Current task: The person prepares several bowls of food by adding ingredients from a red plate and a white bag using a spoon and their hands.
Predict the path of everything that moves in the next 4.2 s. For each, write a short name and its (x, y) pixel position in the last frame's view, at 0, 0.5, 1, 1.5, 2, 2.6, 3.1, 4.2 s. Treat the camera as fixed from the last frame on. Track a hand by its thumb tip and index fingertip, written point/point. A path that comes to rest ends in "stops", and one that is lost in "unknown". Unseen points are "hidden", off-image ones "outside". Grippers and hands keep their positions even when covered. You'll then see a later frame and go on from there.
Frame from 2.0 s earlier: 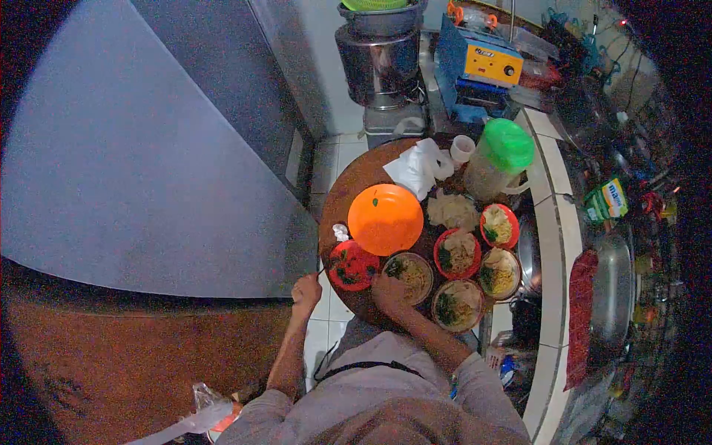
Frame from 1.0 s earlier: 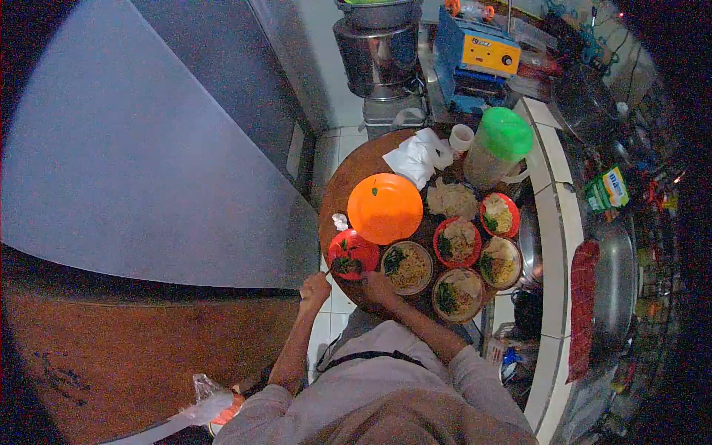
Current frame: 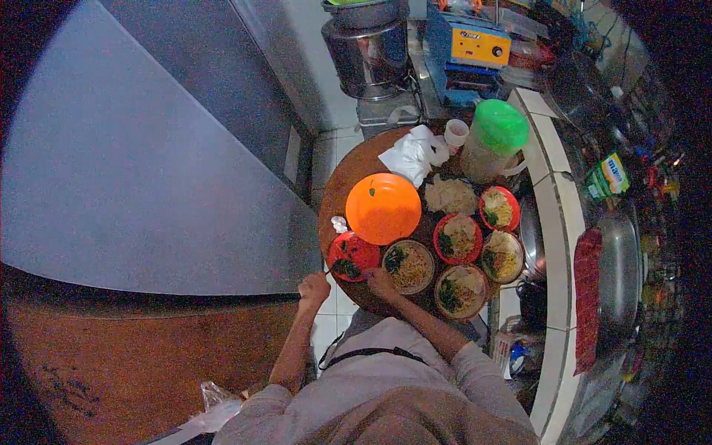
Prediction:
metal spoon: (333, 268) (333, 266) (329, 264) (345, 248) (368, 260) (377, 277) stops
metal spoon with purple handle: (356, 274) (355, 273) (357, 266) (413, 250) (408, 269) (404, 271) (405, 274) (402, 279)
left hand: (322, 280)/(320, 277) (322, 277)/(321, 279) (316, 277)/(314, 278) (330, 266)/(329, 265) (350, 271)/(350, 268) (365, 287)/(362, 285) (364, 291)/(361, 288) (356, 287)/(353, 280)
right hand: (368, 275)/(365, 273) (366, 274)/(362, 274) (370, 270)/(364, 269) (425, 265)/(420, 261) (430, 288)/(420, 275) (417, 293)/(408, 278) (415, 295)/(409, 280) (415, 289)/(415, 282)

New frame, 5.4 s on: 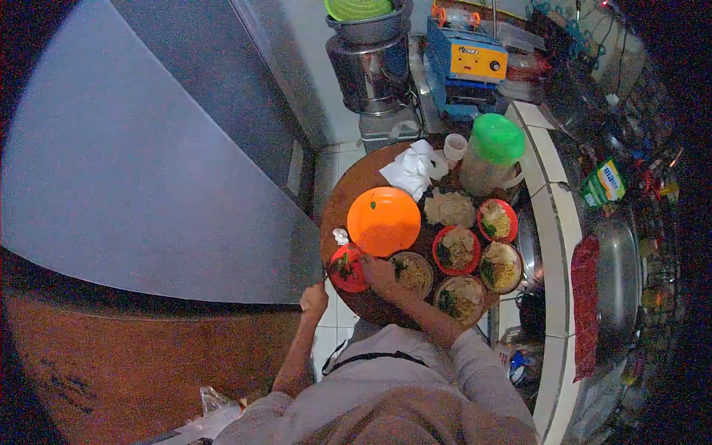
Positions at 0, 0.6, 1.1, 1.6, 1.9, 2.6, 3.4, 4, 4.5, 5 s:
metal spoon: (327, 274) (326, 277) (329, 285) (331, 281) (331, 284) (329, 274) (378, 249) (390, 260) stops
metal spoon with purple handle: (353, 260) (360, 263) (357, 270) (357, 278) (356, 283) (353, 284) (463, 261) (471, 260) (464, 270) (462, 272)
left hand: (321, 287)/(319, 289) (312, 293)/(311, 293) (316, 297)/(314, 295) (315, 296)/(312, 295) (317, 297)/(314, 297) (315, 290)/(312, 289) (361, 272)/(361, 262) (372, 278)/(373, 271) stops
right hand: (366, 267)/(366, 255) (375, 272)/(373, 263) (370, 278)/(371, 276) (370, 285)/(373, 285) (364, 293)/(367, 294) (361, 291)/(360, 295) (462, 279)/(457, 277) (476, 279)/(471, 277) stops

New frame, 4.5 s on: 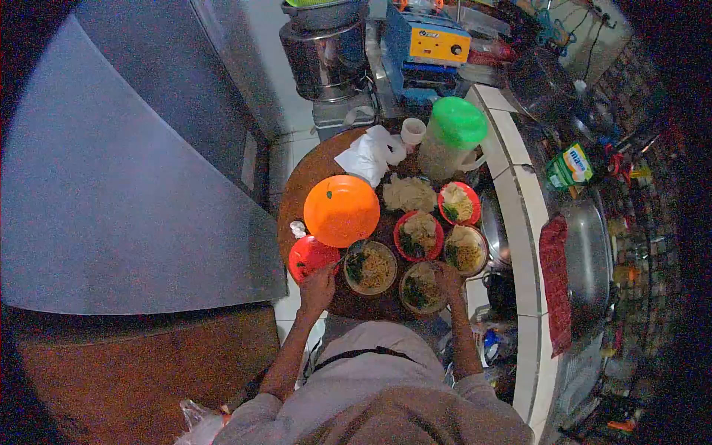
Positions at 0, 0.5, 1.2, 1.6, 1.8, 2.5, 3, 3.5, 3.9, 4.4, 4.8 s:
metal spoon: (349, 251) (351, 254) (352, 255) (351, 255) (367, 253) (398, 249) (396, 247) (394, 244) (398, 250) (378, 234) (304, 249)
metal spoon with purple handle: (427, 254) (426, 257) (425, 257) (420, 254) (419, 254) (422, 251) (419, 252) (421, 255) (420, 252) (417, 250) (353, 247)
left hand: (331, 274)/(331, 264) (332, 273)/(334, 263) (334, 274)/(336, 264) (333, 275)/(335, 265) (348, 274)/(349, 263) (383, 264)/(380, 263) (379, 267)/(378, 263) (380, 265)/(378, 259) (383, 267)/(381, 265) (363, 255)/(362, 249) (293, 271)/(293, 265)
right hand: (436, 270)/(437, 260) (438, 266)/(438, 264) (437, 268)/(439, 264) (430, 267)/(430, 259) (430, 268)/(429, 259) (435, 269)/(433, 261) (427, 269)/(429, 261) (429, 271)/(431, 260) (429, 269)/(429, 260) (431, 267)/(432, 259) (378, 270)/(376, 262)

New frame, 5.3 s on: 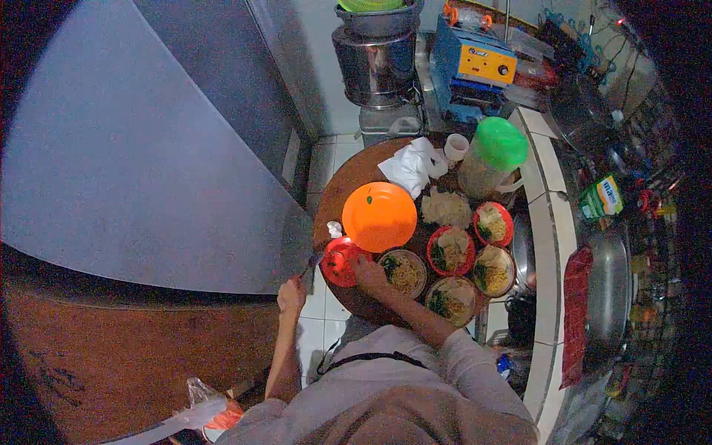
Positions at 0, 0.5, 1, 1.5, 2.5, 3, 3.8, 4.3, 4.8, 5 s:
metal spoon: (310, 265) (318, 269) (328, 273) (326, 275) (334, 276) (329, 273) (363, 261) (428, 303) stops
metal spoon with purple handle: (346, 255) (354, 273) (354, 273) (357, 265) (353, 276) (358, 266) (387, 275) (463, 315) (455, 329) (455, 326)
left hand: (299, 281)/(298, 278) (306, 283)/(303, 284) (314, 284)/(315, 285) (314, 288)/(315, 289) (323, 287)/(320, 288) (319, 285)/(317, 285) (346, 280)/(343, 276) (413, 313)/(412, 308) (415, 315)/(419, 309) (415, 318)/(420, 308)
right hand: (358, 270)/(353, 258) (367, 279)/(364, 274) (373, 280)/(373, 277) (371, 269)/(376, 271) (365, 281)/(367, 282) (367, 277)/(369, 279) (400, 284)/(401, 276) (471, 335)/(473, 328) (461, 347)/(467, 342) (460, 346)/(464, 340)

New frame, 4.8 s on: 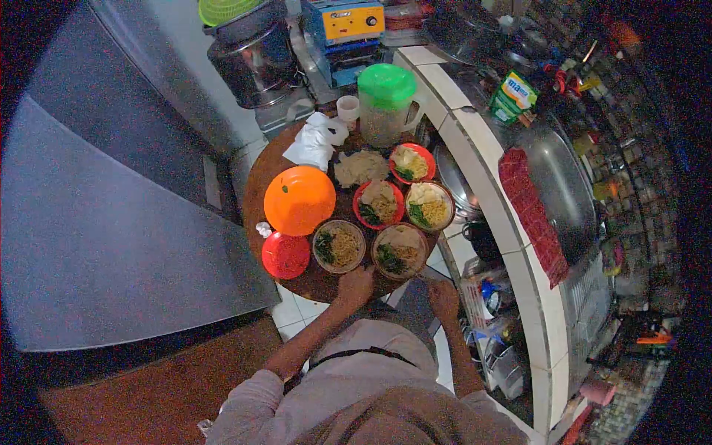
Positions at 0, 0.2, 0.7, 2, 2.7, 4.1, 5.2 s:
metal spoon: (380, 264) (379, 261) (390, 273) (362, 221) (344, 217) (339, 179) (337, 177)
metal spoon with purple handle: (416, 275) (415, 272) (415, 273) (397, 233) (386, 194) (365, 170) (366, 172)
left hand: (368, 277)/(370, 270) (367, 279)/(369, 268) (373, 289)/(372, 282) (352, 247)/(349, 249) (333, 239)/(332, 236) (332, 190)/(331, 192) (333, 187)/(332, 191)
right hand: (430, 289)/(434, 283) (429, 289)/(431, 281) (431, 292)/(430, 284) (418, 239)/(418, 233) (397, 204)/(398, 197) (374, 173)/(371, 169) (377, 175)/(378, 168)

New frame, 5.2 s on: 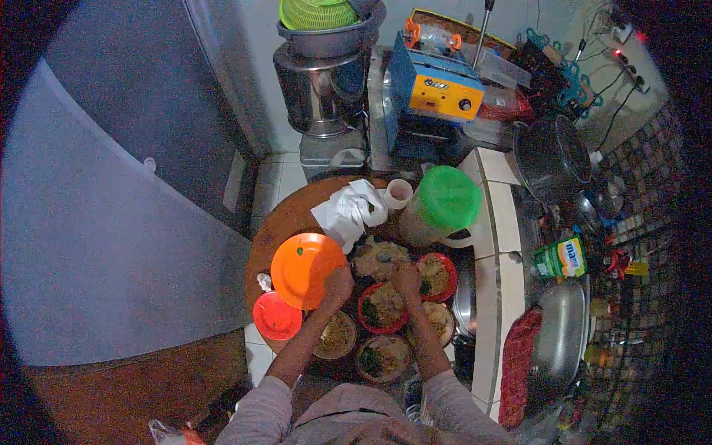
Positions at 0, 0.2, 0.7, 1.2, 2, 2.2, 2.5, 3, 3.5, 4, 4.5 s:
metal spoon: (356, 261) (356, 260) (358, 261) (355, 261) (357, 265) (357, 268) (355, 267) (353, 265) (357, 271) (360, 271) (357, 276)
metal spoon with purple handle: (387, 259) (384, 258) (383, 258) (379, 255) (398, 256) (396, 257) (397, 258) (397, 264) (394, 269) (385, 269) (376, 279)
left hand: (349, 271)/(346, 272) (348, 269)/(346, 270) (350, 269)/(348, 270) (347, 268)/(345, 268) (347, 281)/(344, 279) (346, 283)/(345, 280) (346, 281)/(344, 281) (340, 281)/(338, 280) (345, 283)/(343, 284) (346, 286)/(346, 276) (342, 292)/(340, 281)
right hand: (397, 267)/(401, 260) (392, 270)/(396, 266) (391, 268)/(394, 266) (384, 268)/(393, 267) (408, 279)/(413, 272) (408, 273)/(414, 264) (402, 262)/(407, 257) (397, 268)/(400, 259) (397, 279)/(401, 269) (390, 284)/(394, 281) (386, 294)/(385, 280)

